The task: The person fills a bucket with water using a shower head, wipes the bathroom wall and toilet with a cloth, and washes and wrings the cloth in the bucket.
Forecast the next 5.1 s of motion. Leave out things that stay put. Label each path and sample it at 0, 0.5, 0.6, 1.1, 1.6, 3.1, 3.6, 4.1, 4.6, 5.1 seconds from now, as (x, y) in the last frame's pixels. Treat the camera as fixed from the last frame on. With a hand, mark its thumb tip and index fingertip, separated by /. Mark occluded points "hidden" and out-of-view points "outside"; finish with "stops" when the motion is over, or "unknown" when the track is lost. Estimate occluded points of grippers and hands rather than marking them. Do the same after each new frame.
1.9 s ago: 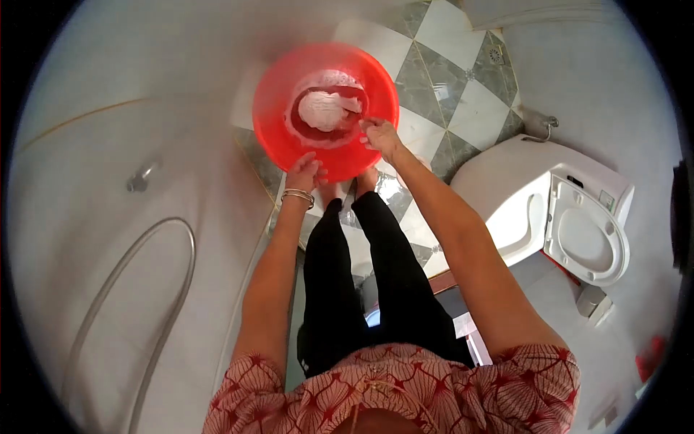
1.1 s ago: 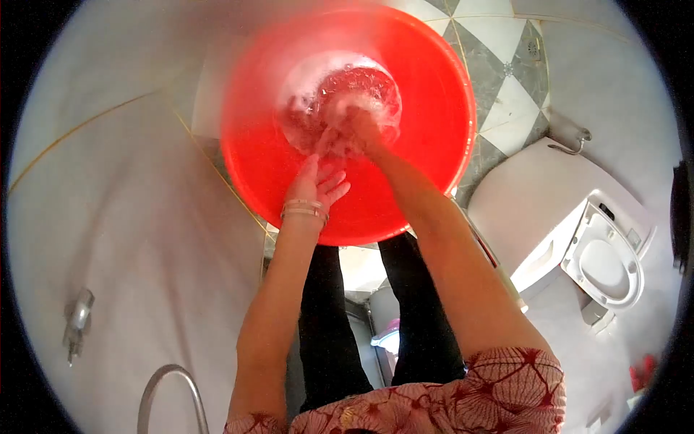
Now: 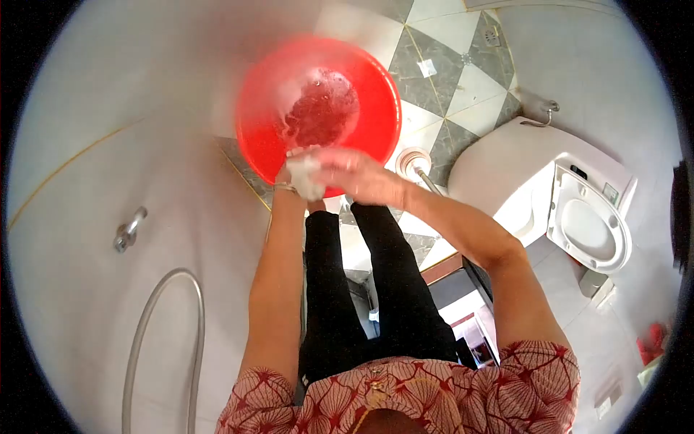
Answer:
white cloth: (304, 176) (406, 285) (420, 306) (462, 327) outside hidden outside (324, 316) (569, 324) (593, 340)
left hand: (300, 144)/(310, 145) (413, 414)/(449, 354) (417, 421)/(456, 366) (381, 374)/(442, 332) outside unknown
right hand: (320, 167)/(310, 167) (437, 174)/(387, 168) (472, 174)/(412, 150) outside outside unknown

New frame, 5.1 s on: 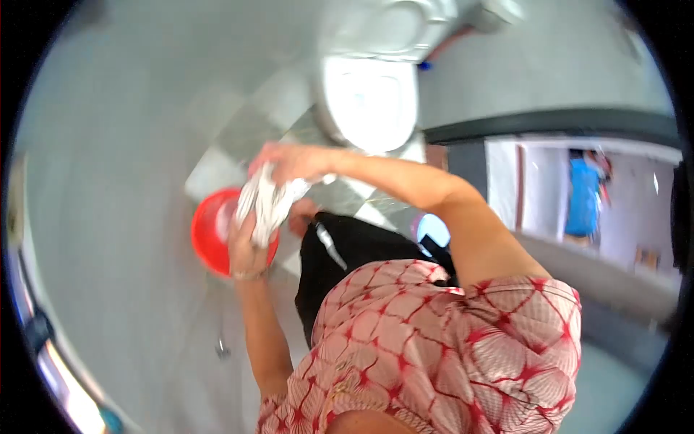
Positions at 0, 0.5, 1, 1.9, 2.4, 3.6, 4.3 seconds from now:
white cloth: (267, 200) (415, 164) (526, 144) (551, 75) (590, 26) outside (633, 72)
left hand: (246, 217)/(250, 200) (400, 159)/(400, 151) (522, 141)/(514, 138) (497, 103)/(492, 108) (494, 78)/(491, 83) (489, 72)/(488, 77) (507, 80)/(507, 84)
right hand: (274, 186)/(251, 177) (430, 150)/(418, 147) (536, 128)/(530, 128) (558, 77)/(556, 70) (576, 20)/(578, 13) outside (621, 71)/(621, 65)

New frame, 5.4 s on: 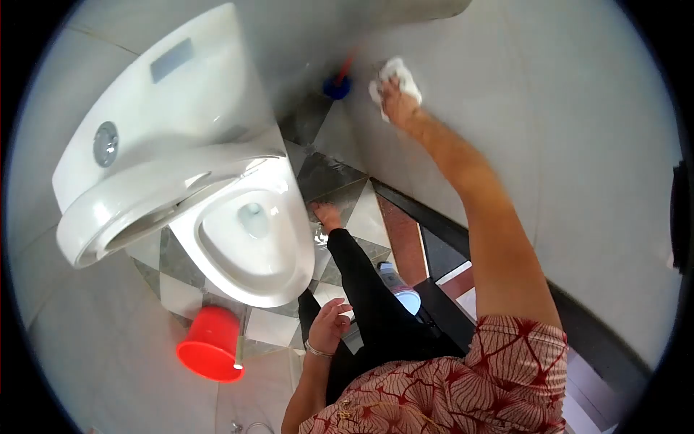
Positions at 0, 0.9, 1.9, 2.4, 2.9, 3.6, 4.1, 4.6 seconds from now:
white cloth: (396, 87) (401, 156) (388, 178) (475, 95) (525, 301) (449, 132) (375, 96) (394, 197)
left hand: (336, 307)/(342, 302) (308, 338)/(313, 333) (322, 300)/(329, 297) (287, 357)/(293, 350) (281, 389)/(289, 381) (306, 354)/(313, 348) (332, 292)/(339, 287) (314, 319)/(321, 314)
right hand: (390, 107)/(384, 94) (402, 177)/(401, 168) (382, 191)/(382, 186) (457, 140)/(446, 122) (499, 315)/(498, 303) (431, 152)/(429, 132) (371, 113)/(369, 102) (403, 208)/(403, 202)

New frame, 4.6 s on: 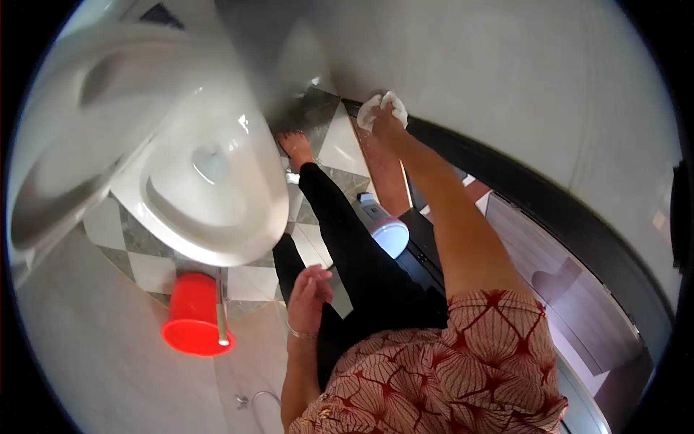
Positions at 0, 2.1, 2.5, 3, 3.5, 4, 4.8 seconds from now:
white cloth: (382, 111) (416, 19) (657, 247) hidden (605, 397) (528, 396) (355, 372)
left hand: (312, 277)/(319, 268) (326, 325)/(332, 314) (309, 406)/(316, 395) (345, 430)/(350, 420) (350, 428)/(354, 418) (342, 429)/(345, 421) (285, 424)/(289, 417)
right hand: (394, 123)/(393, 116) (415, 45)/(407, 20) (641, 271)/(643, 238) unknown

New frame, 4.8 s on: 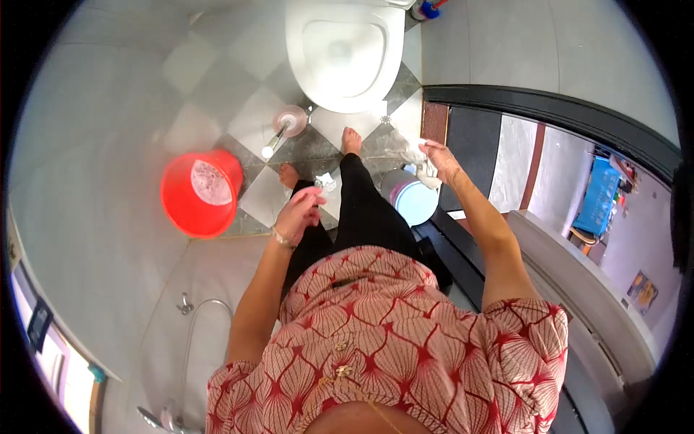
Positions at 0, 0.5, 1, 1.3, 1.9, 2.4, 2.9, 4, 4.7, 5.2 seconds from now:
white cloth: (426, 165) (390, 59) (340, 100) (279, 64) (282, 76) (403, 92) (396, 32) (143, 201) (190, 188) (212, 186)
left hand: (315, 193)/(322, 191) (297, 178)/(303, 180) (300, 179)/(306, 177) (286, 169)/(293, 167) (288, 165)/(296, 162) (303, 177)/(310, 175) (328, 142)/(332, 142) (184, 247)/(190, 243) (185, 220)/(188, 216) (201, 199)/(204, 195)
right hand: (420, 146)/(416, 146) (389, 60)/(394, 54) (330, 104)/(334, 90) (278, 63)/(275, 52) (290, 79)/(290, 77) (397, 95)/(396, 91) (393, 29)/(402, 26) (148, 188)/(156, 174) (192, 179)/(196, 174) (214, 181)/(214, 181)

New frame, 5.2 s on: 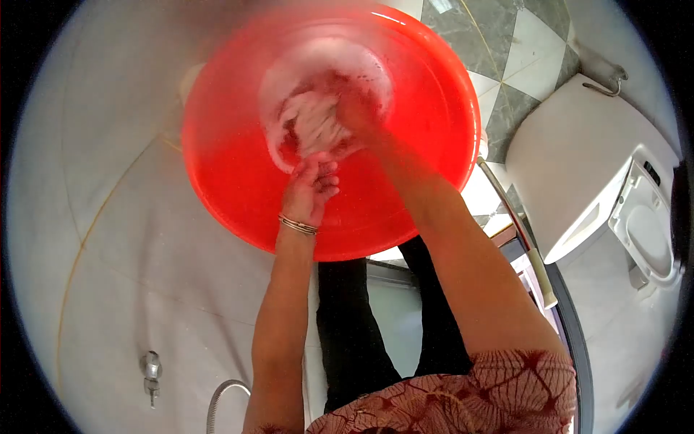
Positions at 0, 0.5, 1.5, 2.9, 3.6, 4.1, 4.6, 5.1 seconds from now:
white cloth: (317, 119) (329, 147) (399, 423) outside hidden hidden hidden hidden
left hand: (312, 160)/(322, 155) (296, 145)/(325, 134) outside/(427, 433) unknown
right hand: (332, 118)/(327, 113) (317, 140)/(313, 137) (471, 418)/(422, 329) unknown

